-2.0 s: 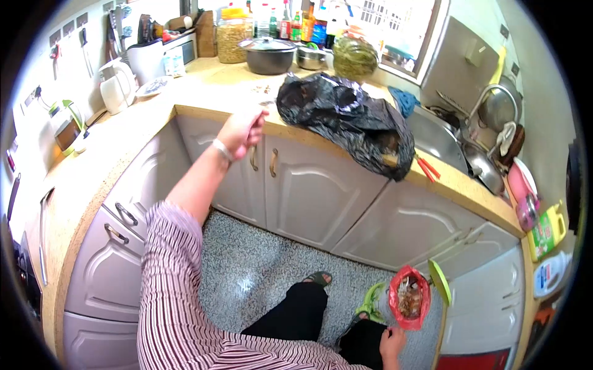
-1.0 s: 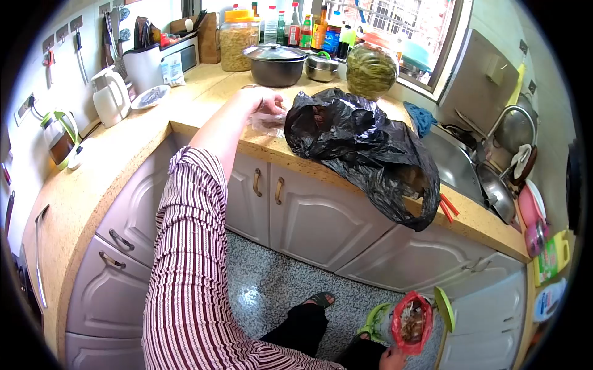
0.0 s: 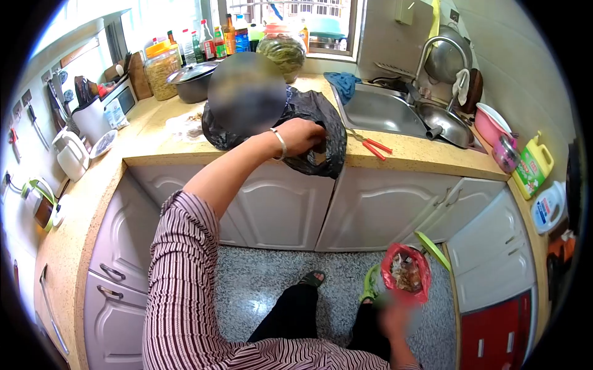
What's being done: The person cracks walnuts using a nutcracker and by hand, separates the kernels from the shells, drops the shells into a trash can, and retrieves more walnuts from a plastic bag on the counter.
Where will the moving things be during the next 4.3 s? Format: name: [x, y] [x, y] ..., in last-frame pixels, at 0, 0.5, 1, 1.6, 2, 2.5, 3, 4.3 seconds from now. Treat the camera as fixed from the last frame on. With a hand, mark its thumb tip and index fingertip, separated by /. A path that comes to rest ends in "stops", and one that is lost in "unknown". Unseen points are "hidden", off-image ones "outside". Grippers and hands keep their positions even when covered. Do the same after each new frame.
black plastic bag: [295, 113] [292, 121] [277, 114] [275, 116] [274, 119] [268, 120] [279, 122] [287, 177]
red-handled nutcracker: [368, 143] [368, 143] [368, 143] [368, 143] [368, 143] [368, 143] [368, 143] [371, 320]
left hand: [318, 142]/[319, 137] [307, 161]/[312, 156] [293, 131]/[304, 126] [273, 114]/[271, 116] [260, 117]/[266, 114] [259, 130]/[256, 119] [251, 117]/[256, 104] [344, 301]/[354, 287]
right hand: [387, 304]/[392, 298] [387, 310]/[397, 300] [391, 309]/[400, 301] [390, 307]/[398, 299] [386, 305]/[396, 300] [383, 307]/[395, 297] [397, 283]/[399, 275] [369, 332]/[365, 328]

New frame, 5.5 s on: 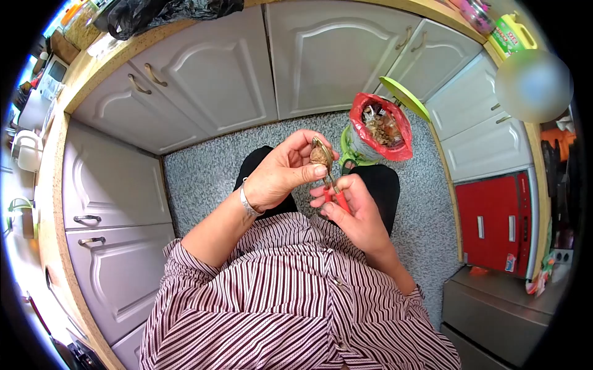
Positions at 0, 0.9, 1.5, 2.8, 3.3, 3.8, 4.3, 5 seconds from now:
red-handled nutcracker: [332, 183] [326, 194] [320, 201] [319, 204] [310, 188] [282, 17] hidden hidden
walnut (brown shell): [320, 157] [310, 169] [306, 180] [305, 183] [290, 174] [240, 151] [228, 145] [308, 150]
left hand: [324, 171]/[328, 144] [313, 170]/[327, 161] [309, 192]/[321, 174] [307, 193]/[318, 176] [286, 176]/[303, 156] [233, 152]/[247, 138] [219, 147]/[230, 135] [305, 157]/[307, 140]
right hand: [326, 207]/[329, 190] [317, 208]/[314, 203] [320, 221]/[309, 205] [313, 220]/[310, 216] [314, 208]/[302, 185] [288, 37]/[294, 31] outside [313, 151]/[308, 142]

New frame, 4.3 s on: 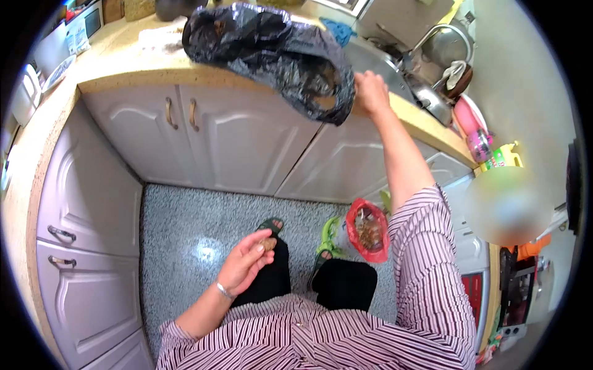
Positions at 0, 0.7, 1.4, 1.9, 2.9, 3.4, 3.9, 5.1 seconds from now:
walnut (brown shell): [268, 244] [340, 269] [365, 284] [363, 286] [371, 294] [357, 295] [351, 293] [364, 297]
left hand: [262, 246]/[269, 233] [338, 276]/[341, 261] [360, 282]/[364, 275] [355, 284]/[359, 279] [376, 272]/[377, 267] [359, 295]/[362, 291] [350, 289]/[351, 286] [355, 265]/[357, 263]
right hand: [349, 83]/[356, 80] [344, 272]/[340, 262] [372, 287]/[366, 277] [372, 286]/[365, 280] [379, 294]/[373, 286] [365, 294]/[360, 289] [355, 294]/[353, 287] [368, 301]/[369, 293]

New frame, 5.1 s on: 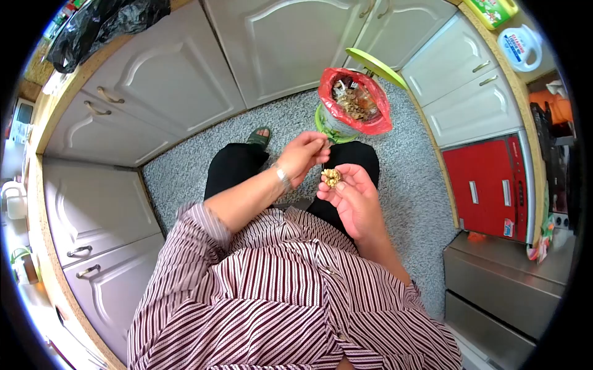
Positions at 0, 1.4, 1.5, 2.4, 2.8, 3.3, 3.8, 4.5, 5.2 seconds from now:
walnut (brown shell): [331, 178] [313, 167] [313, 167] [314, 168] [313, 168] [315, 167] [311, 170] [316, 175] [313, 167]
left hand: [321, 140]/[326, 136] [309, 169]/[312, 156] [308, 169]/[312, 158] [298, 164]/[309, 160] [297, 161]/[311, 161] [307, 171]/[315, 166] [311, 178]/[309, 164] [309, 178]/[313, 168] [305, 168]/[310, 162]
right hand: [339, 182]/[338, 170] [314, 180]/[318, 160] [314, 180]/[317, 161] [317, 175]/[318, 158] [316, 173]/[317, 158] [319, 174]/[319, 158] [318, 180]/[317, 164] [319, 178]/[316, 164] [312, 177]/[318, 164]

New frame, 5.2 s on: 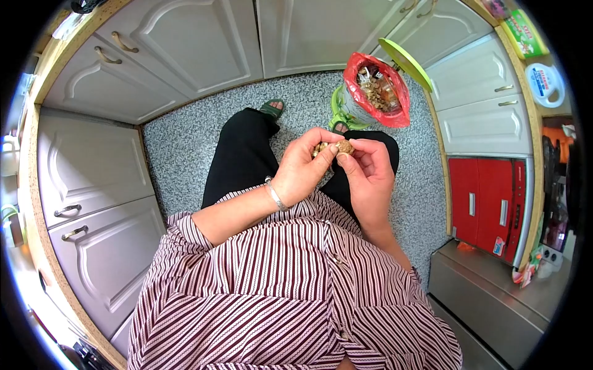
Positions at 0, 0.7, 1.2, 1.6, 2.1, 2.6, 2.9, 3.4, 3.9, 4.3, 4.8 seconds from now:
walnut (brown shell): [344, 147] [342, 146] [346, 145] [354, 147] [351, 151] [348, 154] [352, 152] [348, 157] [370, 166] [364, 167] [368, 171]
walnut kernel pieces: [321, 148] [318, 148] [329, 141] [325, 142] [320, 150] [322, 155] [323, 158] [320, 159] [319, 149] [332, 157] [329, 155]
left hand: [336, 147]/[341, 142] [333, 147]/[332, 145] [327, 145]/[342, 133] [328, 146]/[338, 140] [344, 153]/[342, 147] [344, 157]/[345, 141] [345, 160]/[343, 153] [331, 149]/[341, 149] [309, 122]/[341, 135] [327, 132]/[357, 141] [342, 148]/[347, 153]
right hand: [342, 157]/[351, 144] [344, 154]/[350, 142] [352, 149]/[350, 139] [363, 149]/[356, 140] [360, 153]/[358, 147] [361, 153]/[354, 150] [360, 154]/[356, 150] [356, 153]/[355, 150] [350, 157]/[353, 150] [344, 158]/[346, 156] [351, 161]/[356, 162]

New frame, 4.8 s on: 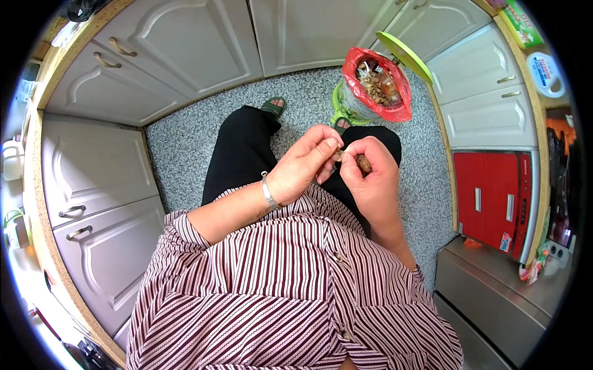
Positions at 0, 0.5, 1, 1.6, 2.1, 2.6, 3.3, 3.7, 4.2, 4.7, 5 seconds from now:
walnut (brown shell): [363, 164] [375, 159] [385, 153] hidden hidden hidden hidden hidden hidden hidden hidden
walnut kernel pieces: [323, 148] [320, 146] [309, 140] [290, 131] [130, 33] [77, 14] hidden hidden hidden hidden hidden
left hand: [335, 141]/[342, 146] [308, 118]/[341, 128] [301, 115]/[333, 112] [283, 106]/[313, 99] [110, 87]/[117, 83] [71, 15]/[72, 15] [74, 18]/[78, 11] [59, 58]/[58, 49] [178, 128]/[177, 109] [261, 172]/[269, 147] [218, 144]/[201, 121]
right hand: [346, 154]/[351, 155] [377, 147]/[380, 153] [397, 141]/[389, 137] [367, 150]/[363, 145] [346, 150]/[341, 139] [338, 125]/[327, 119] [339, 133]/[339, 133] [361, 108]/[357, 106] [394, 85]/[396, 85] [371, 156]/[393, 130] [381, 172]/[395, 145]

